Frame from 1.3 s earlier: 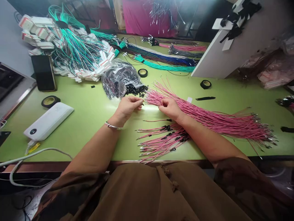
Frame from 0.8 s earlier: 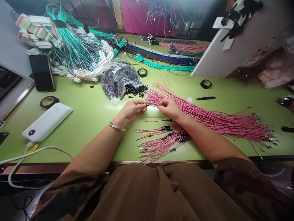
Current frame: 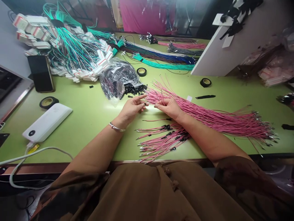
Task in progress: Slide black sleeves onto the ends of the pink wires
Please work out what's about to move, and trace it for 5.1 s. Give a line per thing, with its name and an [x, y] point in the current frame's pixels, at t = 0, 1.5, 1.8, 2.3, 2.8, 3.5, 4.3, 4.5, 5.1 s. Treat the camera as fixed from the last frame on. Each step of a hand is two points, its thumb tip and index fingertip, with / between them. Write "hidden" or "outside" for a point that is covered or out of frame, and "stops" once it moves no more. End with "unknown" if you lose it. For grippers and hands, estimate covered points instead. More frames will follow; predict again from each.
pink wire: [151, 104] [155, 109] [155, 109] [154, 109] [157, 122] [151, 117] [151, 117] [151, 117] hidden
small black sleeve: [146, 104] [152, 107] [152, 109] [154, 110] [157, 113] [162, 118] [162, 118] [162, 118] hidden
small black sleeve: hidden hidden hidden hidden hidden hidden [147, 103] [147, 103] [153, 110]
left hand: [147, 105]/[148, 97] [156, 108]/[154, 104] [153, 110]/[152, 104] [157, 108]/[154, 105] [154, 125]/[159, 128] [128, 101]/[131, 101] [147, 103]/[144, 102] [148, 102]/[144, 102] [157, 109]/[153, 108]
right hand: [154, 106]/[157, 109] [154, 108]/[156, 112] [156, 108]/[160, 110] [156, 111]/[155, 112] [162, 114]/[160, 112] [158, 108]/[159, 109] [155, 108]/[159, 112] stops

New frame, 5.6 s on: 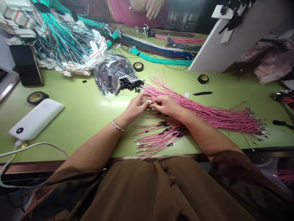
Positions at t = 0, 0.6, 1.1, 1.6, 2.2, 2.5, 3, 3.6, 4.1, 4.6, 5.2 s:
pink wire: [150, 104] [155, 115] [157, 125] [149, 119] [149, 119] [149, 119] [149, 119] [149, 119] hidden hidden hidden
small black sleeve: [149, 104] [159, 115] hidden hidden hidden hidden hidden hidden hidden hidden hidden
small black sleeve: hidden hidden hidden hidden [134, 95] [135, 96] [144, 97] [148, 100] [150, 103] [154, 102] [152, 104]
left hand: [151, 103]/[151, 97] [148, 116]/[152, 119] [155, 124]/[151, 130] [136, 89]/[137, 86] [133, 95]/[134, 96] [134, 94]/[135, 95] [146, 93]/[144, 94] [150, 96]/[145, 98] [153, 103]/[151, 104] [157, 105]/[154, 103] [154, 104]/[152, 99]
right hand: [151, 104]/[153, 108] [163, 112]/[167, 114] [153, 104]/[151, 104] [153, 103]/[155, 104] [153, 104]/[154, 105] [152, 104]/[155, 105] [152, 102]/[156, 105] [152, 103]/[157, 106] [151, 106]/[157, 109] [153, 102]/[158, 104] [151, 105]/[152, 105]

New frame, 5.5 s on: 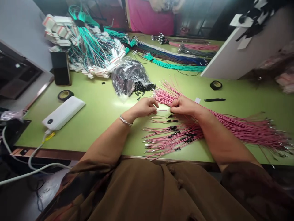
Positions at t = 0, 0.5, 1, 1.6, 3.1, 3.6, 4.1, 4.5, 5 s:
pink wire: [164, 110] [163, 125] [160, 120] [160, 120] hidden hidden hidden hidden hidden
pink wire: hidden [163, 104] [161, 104] [160, 104] [165, 112] [162, 114] [162, 115] [164, 115] [171, 119]
small black sleeve: hidden hidden [139, 95] [155, 102] [166, 112] [163, 114] [165, 116] [167, 115] [178, 119]
left hand: [156, 111]/[159, 109] [156, 122]/[161, 125] [138, 99]/[138, 100] [156, 101]/[156, 101] [165, 112]/[164, 112] [162, 115]/[158, 118] [162, 122]/[158, 119] [160, 117]/[160, 116] [158, 122]/[158, 126]
right hand: [171, 111]/[174, 114] [163, 104]/[164, 104] [163, 108]/[164, 109] [163, 108]/[165, 110] [168, 114]/[170, 116] [163, 116]/[165, 116] [168, 124]/[167, 121] [167, 119]/[168, 117] [177, 120]/[177, 120]

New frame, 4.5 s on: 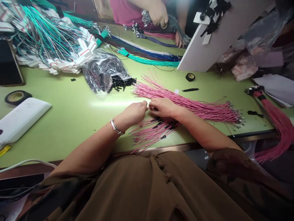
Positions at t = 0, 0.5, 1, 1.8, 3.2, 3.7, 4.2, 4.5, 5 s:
pink wire: [148, 109] [154, 111] [152, 117] hidden hidden hidden hidden hidden hidden
small black sleeve: [150, 108] [161, 110] hidden hidden hidden hidden hidden hidden hidden
pink wire: hidden hidden [151, 95] [142, 99] [143, 97] [143, 98] [145, 100] [145, 102] [145, 104]
small black sleeve: hidden hidden hidden [118, 92] [135, 96] [137, 97] [141, 100] [144, 103] [147, 104]
left hand: [143, 110]/[144, 110] [143, 115]/[142, 119] [150, 121]/[147, 124] [118, 93]/[119, 93] [138, 95]/[134, 96] [139, 97]/[136, 97] [143, 101]/[141, 100] [146, 103]/[144, 105] [145, 103]/[149, 93]
right hand: [151, 112]/[151, 110] [160, 112]/[161, 112] [152, 96]/[150, 98] [145, 103]/[144, 104] [147, 99]/[147, 102] [147, 100]/[147, 104] [148, 102]/[148, 106] [144, 103]/[147, 107] [147, 103]/[147, 104]

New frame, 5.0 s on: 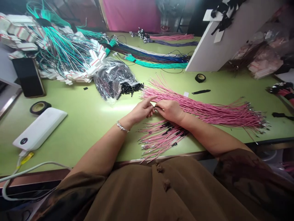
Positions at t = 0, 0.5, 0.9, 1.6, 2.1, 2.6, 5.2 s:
pink wire: [154, 108] [157, 125] hidden hidden hidden hidden hidden
pink wire: hidden hidden [150, 103] [150, 105] [149, 104] [148, 105] [142, 110]
small black sleeve: hidden hidden [131, 89] [136, 102] [141, 104] [141, 105] hidden
left hand: [154, 107]/[158, 97] [150, 124]/[156, 127] [133, 92]/[131, 94] [137, 98]/[136, 99] [141, 105]/[141, 103] [143, 105]/[143, 105] [135, 102]/[133, 106]
right hand: [156, 108]/[156, 108] [159, 105]/[160, 107] [153, 105]/[154, 104] [155, 107]/[152, 108] [154, 105]/[153, 107] [154, 107]/[153, 109] [150, 108]/[150, 112]

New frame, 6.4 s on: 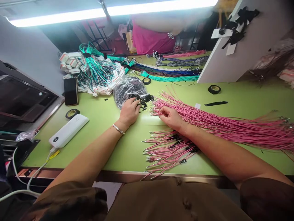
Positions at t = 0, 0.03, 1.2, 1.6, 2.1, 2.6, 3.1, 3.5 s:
pink wire: [156, 114] [156, 113] [156, 113] [156, 113] [155, 113] [155, 113] [159, 116] [157, 125]
small black sleeve: hidden hidden [147, 111] [146, 113] [147, 110] [149, 111] [158, 117] [162, 125]
left hand: [140, 105]/[141, 102] [140, 104]/[142, 102] [147, 112]/[148, 111] [146, 112]/[147, 113] [150, 111]/[149, 111] [151, 112]/[150, 113] [160, 119]/[159, 117] [158, 127]/[161, 127]

